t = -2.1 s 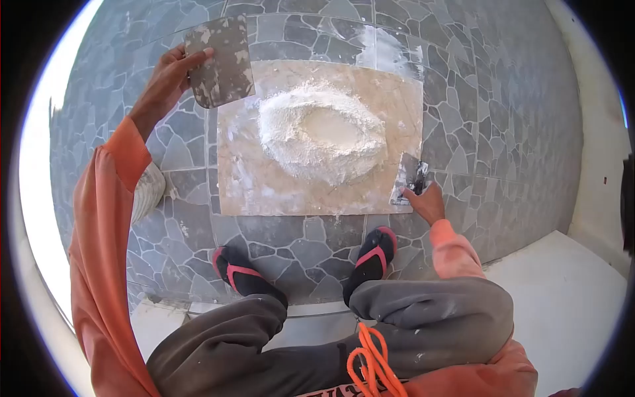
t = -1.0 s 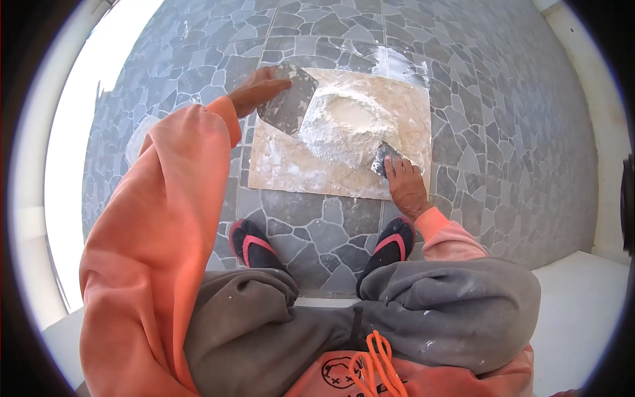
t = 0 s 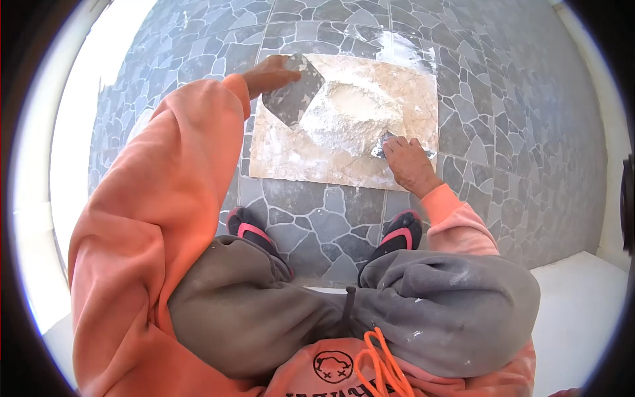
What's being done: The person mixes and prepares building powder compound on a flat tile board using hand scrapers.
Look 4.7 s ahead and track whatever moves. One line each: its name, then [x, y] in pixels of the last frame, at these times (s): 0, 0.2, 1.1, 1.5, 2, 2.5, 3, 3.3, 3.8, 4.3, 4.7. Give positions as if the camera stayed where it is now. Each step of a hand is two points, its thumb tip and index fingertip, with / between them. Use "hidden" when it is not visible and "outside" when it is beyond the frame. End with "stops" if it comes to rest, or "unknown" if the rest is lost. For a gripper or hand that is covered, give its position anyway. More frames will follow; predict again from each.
gray metal scraper with plaster flecks: [294, 91] [285, 112] [286, 166] [283, 172] [264, 151] [251, 124] [243, 123] [246, 128] [250, 137] [256, 138] [256, 140]
dark scraper with white smears: [393, 147] [391, 146] [398, 142] [394, 139] [397, 136] [370, 128] [364, 132] [360, 136] [389, 114] [388, 125] [389, 126]
left hand: [300, 76]/[298, 72] [289, 98]/[290, 93] [293, 157]/[294, 154] [291, 162]/[294, 160] [275, 149]/[276, 145] [259, 116]/[263, 112] [252, 112]/[254, 108] [252, 120]/[255, 115] [250, 131]/[251, 123] [256, 132]/[259, 123] [255, 135]/[256, 126]
right hand: [398, 161]/[390, 149] [393, 159]/[390, 152] [415, 156]/[400, 139] [406, 150]/[394, 135] [417, 150]/[399, 133] [374, 148]/[370, 126] [363, 151]/[362, 131] [364, 155]/[360, 137] [405, 130]/[392, 113] [406, 137]/[391, 124] [410, 137]/[394, 126]

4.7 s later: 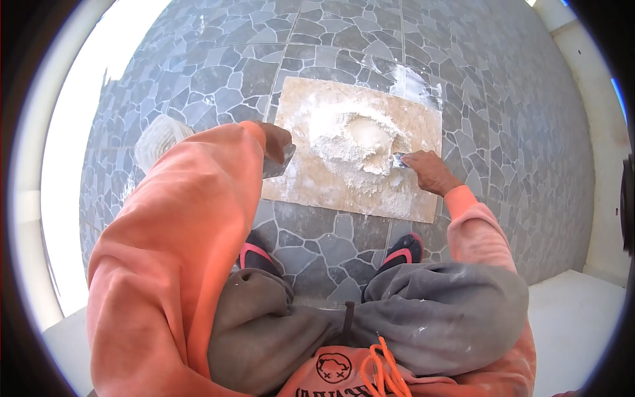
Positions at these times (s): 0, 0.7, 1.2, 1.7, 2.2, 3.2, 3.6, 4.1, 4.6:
gray metal scraper with plaster flecks: [276, 163] [281, 165] [275, 163] [271, 162] [269, 158] [267, 160] [268, 160] [266, 183] [264, 181]
dark scraper with white smears: [401, 160] [403, 146] [364, 148] [337, 156] [331, 163] [352, 162] [348, 169] [339, 140] [326, 142]
left hand: [276, 158]/[276, 149] [284, 158]/[284, 155] [276, 155]/[275, 149] [267, 155]/[269, 148] [267, 153]/[269, 146] [264, 158]/[267, 148] [265, 159]/[269, 149] [264, 180]/[272, 174] [261, 174]/[262, 159]
right hand: [419, 171]/[405, 160] [425, 151]/[405, 145] [379, 165]/[373, 147] [341, 177]/[340, 165] [342, 180]/[339, 172] [353, 179]/[355, 171] [355, 186]/[354, 176] [343, 163]/[344, 149] [325, 162]/[327, 159]

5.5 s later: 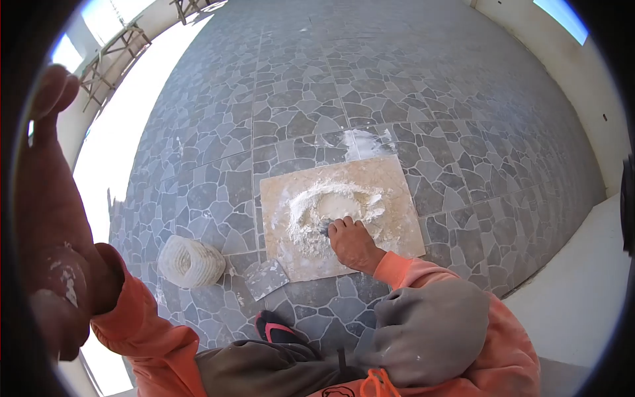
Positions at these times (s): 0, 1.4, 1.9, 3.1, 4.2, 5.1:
dark scraper with white smears: [330, 228] [344, 266] stops
right hand: [339, 241]/[339, 232] [546, 162]/[571, 95] unknown

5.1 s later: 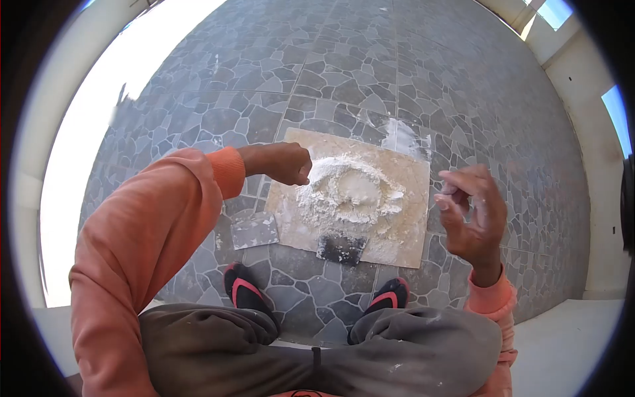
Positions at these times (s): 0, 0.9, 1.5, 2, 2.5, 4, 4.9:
dark scraper with white smears: [341, 248] [345, 242] [343, 253] [328, 260] [381, 197] [341, 189] [361, 178]
left hand: [305, 182]/[297, 180] [393, 215]/[525, 34] unknown
right hand: [431, 213]/[442, 188] [351, 259]/[353, 248] [354, 272]/[358, 260] [343, 275]/[343, 266] [388, 215]/[388, 207] [343, 189]/[346, 188] [373, 177]/[371, 177]

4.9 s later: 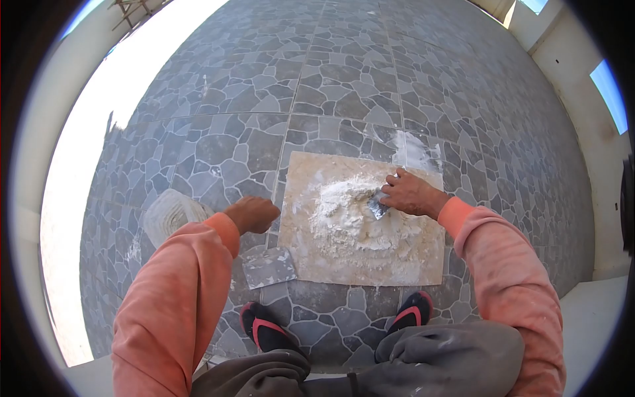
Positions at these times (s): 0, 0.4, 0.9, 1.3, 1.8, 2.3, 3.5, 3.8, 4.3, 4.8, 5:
dark scraper with white smears: [380, 204] [388, 207] [401, 203] [388, 203] [368, 200] [357, 199] [349, 195] [388, 237] [372, 261] [354, 256] [357, 251]
left hand: [266, 223]/[265, 220] [266, 224]/[265, 222] [253, 233]/[256, 233] [261, 228]/[260, 227] [250, 230]/[249, 229] [254, 227]/[253, 227] [247, 230]/[250, 231] [254, 231]/[255, 231] stops
right hand: [393, 201]/[390, 201] [402, 205]/[395, 205] [418, 203]/[408, 201] [390, 197]/[393, 199] [369, 193]/[373, 197] [356, 196]/[358, 198] [360, 201]/[357, 199] [390, 239]/[394, 238] [373, 258]/[376, 258] [354, 262]/[357, 259] [363, 260]/[364, 257]

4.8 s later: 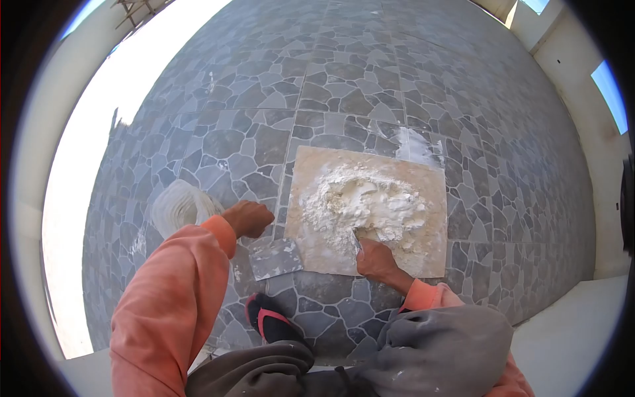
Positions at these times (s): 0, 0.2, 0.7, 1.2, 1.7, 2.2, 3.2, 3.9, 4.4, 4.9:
dark scraper with white smears: [359, 246] [362, 241] [400, 238] [393, 253] [382, 244] [416, 242] [417, 238] [423, 231] [422, 236] [415, 241]
left hand: [260, 225]/[261, 225] [262, 224]/[263, 225] [262, 226]/[264, 227] [266, 225]/[268, 226] [270, 226]/[272, 227] [265, 247]/[267, 243] [263, 250]/[268, 247] [264, 249]/[269, 246] [266, 252]/[271, 248] [271, 271]/[272, 246]
right hand: [360, 251]/[362, 249] [369, 249]/[369, 247] [404, 245]/[403, 243] [394, 251]/[396, 249] [384, 262]/[385, 254] [418, 251]/[415, 241] [423, 249]/[422, 243] [432, 241]/[428, 234] [427, 243]/[424, 239] [429, 254]/[425, 250]

